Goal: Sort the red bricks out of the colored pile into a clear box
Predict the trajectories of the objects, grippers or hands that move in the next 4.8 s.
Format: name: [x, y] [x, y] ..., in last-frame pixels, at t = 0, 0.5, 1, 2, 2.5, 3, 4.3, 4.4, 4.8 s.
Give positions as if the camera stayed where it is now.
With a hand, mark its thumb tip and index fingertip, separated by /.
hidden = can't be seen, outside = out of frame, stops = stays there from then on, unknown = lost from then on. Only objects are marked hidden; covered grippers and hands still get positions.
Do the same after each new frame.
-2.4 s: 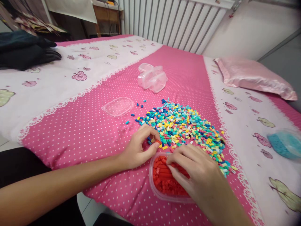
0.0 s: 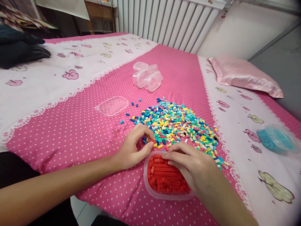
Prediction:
left hand: [153, 142]/[154, 142] [153, 142]/[155, 142] [152, 142]/[154, 142] [136, 124]/[138, 125] [130, 123]/[133, 125] [133, 123]/[136, 124] [134, 126]/[137, 128] [139, 131]/[141, 134] [148, 140]/[150, 142]
right hand: [174, 155]/[161, 159] [173, 156]/[163, 160] [181, 156]/[177, 159] [173, 140]/[168, 139] [145, 140]/[138, 126] [159, 120]/[151, 117] [158, 117]/[160, 119] [166, 137]/[172, 140] [181, 160]/[176, 158]

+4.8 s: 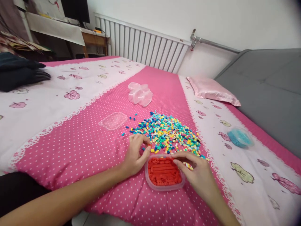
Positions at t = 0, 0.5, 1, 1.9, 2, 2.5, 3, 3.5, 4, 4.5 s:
small red brick: hidden [155, 157] [157, 157] [157, 158] [156, 158] [158, 162] [158, 160] [160, 159] [156, 167] hidden
left hand: [149, 146]/[150, 148] [155, 158]/[159, 157] [155, 158]/[159, 157] [155, 158]/[159, 158] [155, 159]/[158, 158] [156, 162]/[159, 163] [156, 158]/[159, 161] [160, 157]/[161, 160] [157, 169]/[154, 167] [156, 164]/[158, 162]
right hand: [175, 159]/[172, 159] [177, 156]/[170, 157] [185, 157]/[181, 153] [178, 159]/[174, 161] [177, 159]/[173, 162] [203, 144]/[200, 144] [202, 146]/[206, 140] [196, 146]/[198, 139] stops

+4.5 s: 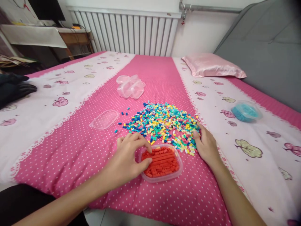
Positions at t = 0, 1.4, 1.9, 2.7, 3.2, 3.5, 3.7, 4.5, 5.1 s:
left hand: [149, 157]/[150, 154] [159, 154]/[170, 153] [167, 168]/[174, 157] [173, 164]/[178, 157] [175, 169]/[179, 156] [165, 148]/[171, 140] [153, 126]/[157, 122] [151, 110]/[153, 108] [156, 115]/[157, 109]
right hand: [195, 131]/[196, 124] [194, 130]/[195, 124] [194, 130]/[194, 124] [194, 130]/[194, 124] [194, 130]/[193, 124] [193, 130]/[194, 123] [191, 129]/[190, 123] [163, 114]/[158, 115] [172, 111]/[167, 110]

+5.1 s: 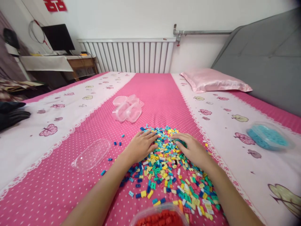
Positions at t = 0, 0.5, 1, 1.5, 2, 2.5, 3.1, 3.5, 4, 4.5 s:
left hand: [158, 146]/[159, 136] [142, 134]/[142, 130] [140, 139]/[145, 133] [159, 155]/[164, 152] [161, 163]/[165, 155] [150, 146]/[150, 146] [144, 140]/[147, 138] [149, 157]/[152, 158] [144, 147]/[146, 146] [147, 153]/[146, 154]
right hand: [177, 140]/[170, 138] [177, 142]/[174, 134] [182, 142]/[178, 135] [180, 158]/[170, 153] [181, 167]/[170, 168] [190, 143]/[184, 147] [166, 163]/[158, 153] [171, 150]/[168, 145] [164, 159]/[159, 147] [164, 159]/[159, 147]

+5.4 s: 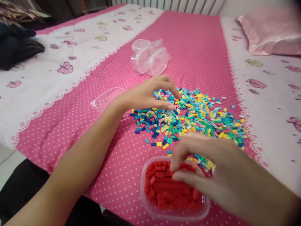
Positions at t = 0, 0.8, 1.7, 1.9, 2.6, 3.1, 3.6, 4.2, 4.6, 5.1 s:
left hand: [179, 113]/[182, 103] [169, 113]/[174, 107] [170, 129]/[181, 114] [163, 126]/[176, 113] [175, 132]/[174, 134] [182, 144]/[183, 144] [192, 136]/[206, 140] [183, 125]/[181, 126] [187, 130]/[199, 130] [184, 125]/[181, 123]
right hand: [178, 166]/[179, 171] [171, 168]/[176, 178] [186, 135]/[183, 116] [171, 143]/[163, 136] [200, 125]/[196, 126] [200, 140]/[195, 126] [236, 128]/[226, 127] [235, 122]/[222, 111] [249, 112]/[230, 105] [238, 123]/[218, 102]

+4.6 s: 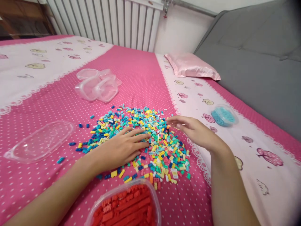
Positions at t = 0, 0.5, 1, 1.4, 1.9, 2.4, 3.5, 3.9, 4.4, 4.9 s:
left hand: [142, 151]/[152, 148] [139, 148]/[138, 145] [140, 148]/[139, 146] [139, 148]/[139, 147] [133, 133]/[142, 128] [137, 141]/[140, 142] [138, 141]/[137, 142] [138, 141]/[137, 143] [137, 140]/[137, 138] [120, 131]/[122, 119]
right hand: [176, 124]/[165, 121] [177, 132]/[161, 119] [172, 127]/[161, 121] [169, 122]/[165, 115] [132, 154]/[123, 150] [171, 137]/[168, 143] [162, 151]/[156, 155] [154, 167]/[148, 175] [175, 151]/[181, 156] [177, 119]/[177, 124]

